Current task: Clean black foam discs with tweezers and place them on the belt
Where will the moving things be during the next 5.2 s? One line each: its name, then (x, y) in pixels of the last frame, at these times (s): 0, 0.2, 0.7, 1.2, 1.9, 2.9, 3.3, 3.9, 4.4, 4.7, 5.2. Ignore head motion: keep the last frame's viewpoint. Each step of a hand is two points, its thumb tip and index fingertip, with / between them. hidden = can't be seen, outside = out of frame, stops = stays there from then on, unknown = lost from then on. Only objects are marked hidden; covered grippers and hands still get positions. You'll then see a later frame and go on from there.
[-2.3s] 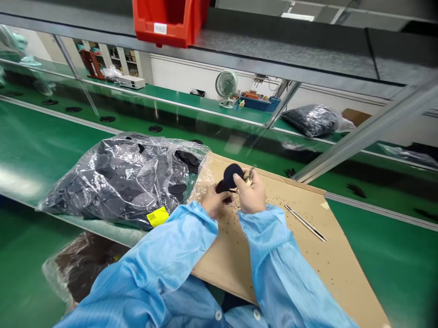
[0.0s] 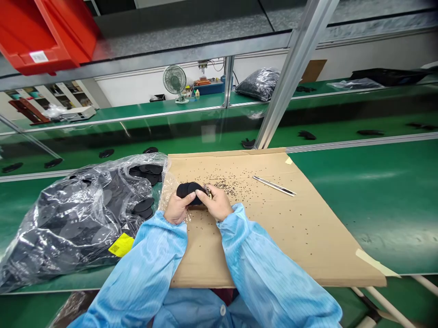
small metal trimming tweezers: (208, 191) (208, 192) (209, 192) (203, 196) (199, 201) (223, 188) (219, 189) (225, 185) (211, 188) (202, 194) (202, 194)
black foam disc: (191, 191) (192, 191) (193, 193) (190, 191) (191, 194) hidden hidden (176, 149) stops
small stack of black foam discs: (186, 194) (187, 194) (188, 195) (190, 203) (188, 208) (229, 159) (240, 145) (202, 164) (183, 189) stops
left hand: (195, 193)/(194, 186) (196, 193)/(196, 188) (198, 196)/(198, 194) (191, 189)/(192, 183) (191, 191)/(196, 189) (208, 144)/(202, 137) (241, 149)/(234, 143) (200, 166)/(197, 163) (181, 178)/(181, 180) (184, 179)/(183, 182) (183, 180)/(183, 184)
right hand: (198, 190)/(203, 198) (195, 193)/(201, 197) (194, 196)/(202, 195) (197, 197)/(192, 190) (197, 199)/(191, 196) (217, 181)/(218, 180) (210, 185)/(217, 174) (217, 183)/(227, 177) (207, 189)/(205, 182) (200, 195)/(198, 191) (203, 195)/(200, 194)

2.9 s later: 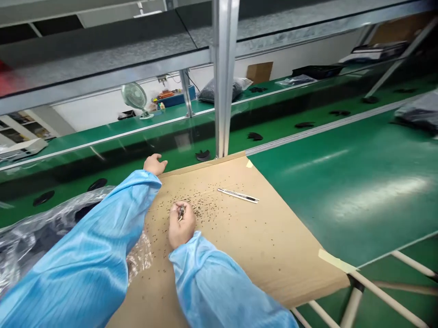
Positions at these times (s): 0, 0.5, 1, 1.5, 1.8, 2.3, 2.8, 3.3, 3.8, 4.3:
small metal trimming tweezers: (181, 213) (185, 210) (186, 207) (166, 218) (161, 225) (162, 224) (170, 217) (161, 228) (157, 232) (158, 233)
small stack of black foam discs: (192, 174) (203, 156) (155, 191) (138, 225) (139, 226) (140, 227) (139, 218) (140, 224) (143, 230) (144, 232)
left hand: (168, 162)/(161, 156) (204, 159)/(197, 154) (152, 195)/(150, 191) (133, 213)/(136, 214) (136, 213)/(139, 215) (136, 214)/(139, 217) (140, 218)/(138, 209) (139, 214)/(142, 213) (145, 216)/(149, 216) (146, 216)/(149, 216)
right hand: (173, 208)/(176, 205) (174, 208)/(180, 195) (176, 208)/(187, 198) (161, 220)/(160, 212) (158, 227)/(156, 222) (163, 225)/(161, 224) (163, 220)/(163, 213) (159, 233)/(154, 227) (158, 235)/(155, 230) (165, 237)/(159, 235)

